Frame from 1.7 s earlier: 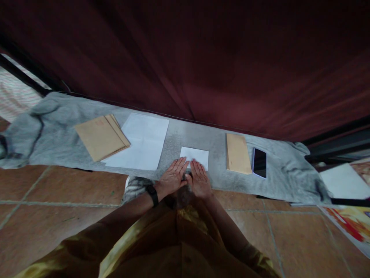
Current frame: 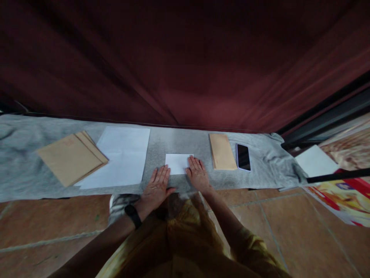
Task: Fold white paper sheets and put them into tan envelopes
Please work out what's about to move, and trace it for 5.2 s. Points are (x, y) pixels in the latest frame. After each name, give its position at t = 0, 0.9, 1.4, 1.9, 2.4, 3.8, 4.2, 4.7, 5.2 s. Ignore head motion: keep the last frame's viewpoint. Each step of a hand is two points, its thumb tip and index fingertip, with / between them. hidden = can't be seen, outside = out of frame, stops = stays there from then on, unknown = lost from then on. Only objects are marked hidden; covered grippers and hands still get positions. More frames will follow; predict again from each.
left hand: (176, 188)/(171, 170) (184, 171)/(184, 158) (184, 172)/(183, 158) (184, 172)/(183, 157) (183, 171)/(182, 158) (171, 172)/(169, 159) unknown

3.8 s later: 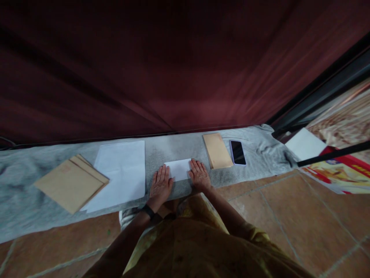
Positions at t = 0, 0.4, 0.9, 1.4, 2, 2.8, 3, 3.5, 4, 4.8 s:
right hand: (190, 172)/(190, 162) (186, 174)/(186, 164) (191, 174)/(190, 165) (193, 174)/(192, 165) (194, 174)/(193, 165) (183, 173)/(183, 163) (187, 170)/(188, 161) (193, 171)/(193, 163) (194, 171)/(194, 168) (182, 177)/(180, 171)

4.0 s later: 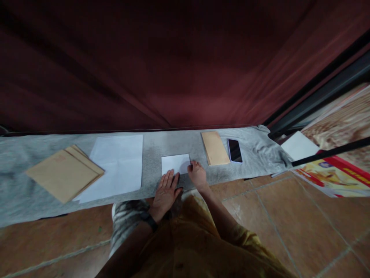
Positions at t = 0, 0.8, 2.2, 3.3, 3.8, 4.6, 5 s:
folded white paper sheet: (176, 164) (176, 164) (176, 165) (177, 164) (183, 152) (178, 168) (181, 165)
left hand: (180, 188)/(178, 175) (180, 188)/(178, 175) (172, 170)/(165, 160) (171, 171)/(165, 160) (176, 161)/(178, 155) (170, 169)/(171, 167) (168, 169)/(167, 161)
right hand: (191, 167)/(191, 164) (180, 172)/(177, 166) (184, 169)/(186, 159) unknown

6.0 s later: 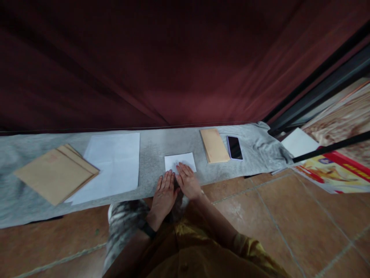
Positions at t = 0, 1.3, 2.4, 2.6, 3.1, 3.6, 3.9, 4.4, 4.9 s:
left hand: (176, 188)/(174, 175) (179, 170)/(171, 160) (175, 169)/(168, 159) (178, 174)/(172, 163) (178, 188)/(169, 175) (178, 169)/(173, 159) (180, 170)/(173, 159) (182, 171)/(174, 159) (179, 171)/(175, 159)
right hand: (178, 176)/(177, 167) (185, 172)/(183, 165) (185, 166)/(189, 156) (185, 166)/(189, 156) (185, 166)/(189, 156) (185, 166)/(189, 156) (185, 167)/(189, 156) (193, 169)/(193, 160) (180, 170)/(179, 161)

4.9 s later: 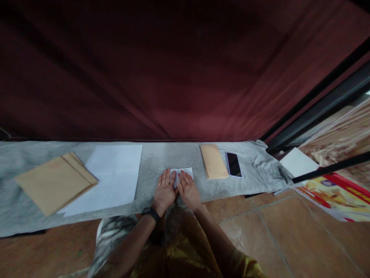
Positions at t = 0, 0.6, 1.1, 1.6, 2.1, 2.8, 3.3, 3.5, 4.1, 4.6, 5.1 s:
left hand: (178, 185)/(175, 173) (170, 187)/(166, 176) (177, 191)/(174, 178) (176, 190)/(170, 176) (174, 191)/(170, 177) (173, 185)/(171, 173) (171, 186)/(168, 174) (171, 186)/(168, 175) (174, 194)/(174, 182) (176, 207)/(173, 192) (173, 208)/(173, 192)
right hand: (179, 184)/(179, 175) (181, 182)/(182, 172) (178, 182)/(183, 171) (185, 183)/(191, 173) (178, 187)/(180, 177) (179, 188)/(180, 178) (189, 187)/(189, 177) (186, 184)/(186, 175) (178, 183)/(178, 173) (174, 184)/(173, 175) (168, 184)/(164, 177)

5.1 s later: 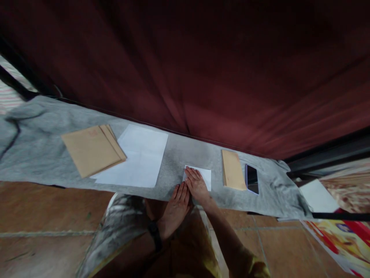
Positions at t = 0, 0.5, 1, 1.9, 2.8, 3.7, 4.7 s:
left hand: (187, 203)/(190, 189) (187, 204)/(189, 190) (188, 203)/(191, 188) (205, 206)/(204, 188) (192, 207)/(193, 187) (197, 188)/(197, 175) (198, 183)/(193, 169)
right hand: (187, 180)/(184, 171) (186, 179)/(184, 169) (200, 182)/(199, 173) (211, 188)/(210, 179) (199, 189)/(196, 179) (198, 197)/(199, 184) (205, 182)/(208, 172)

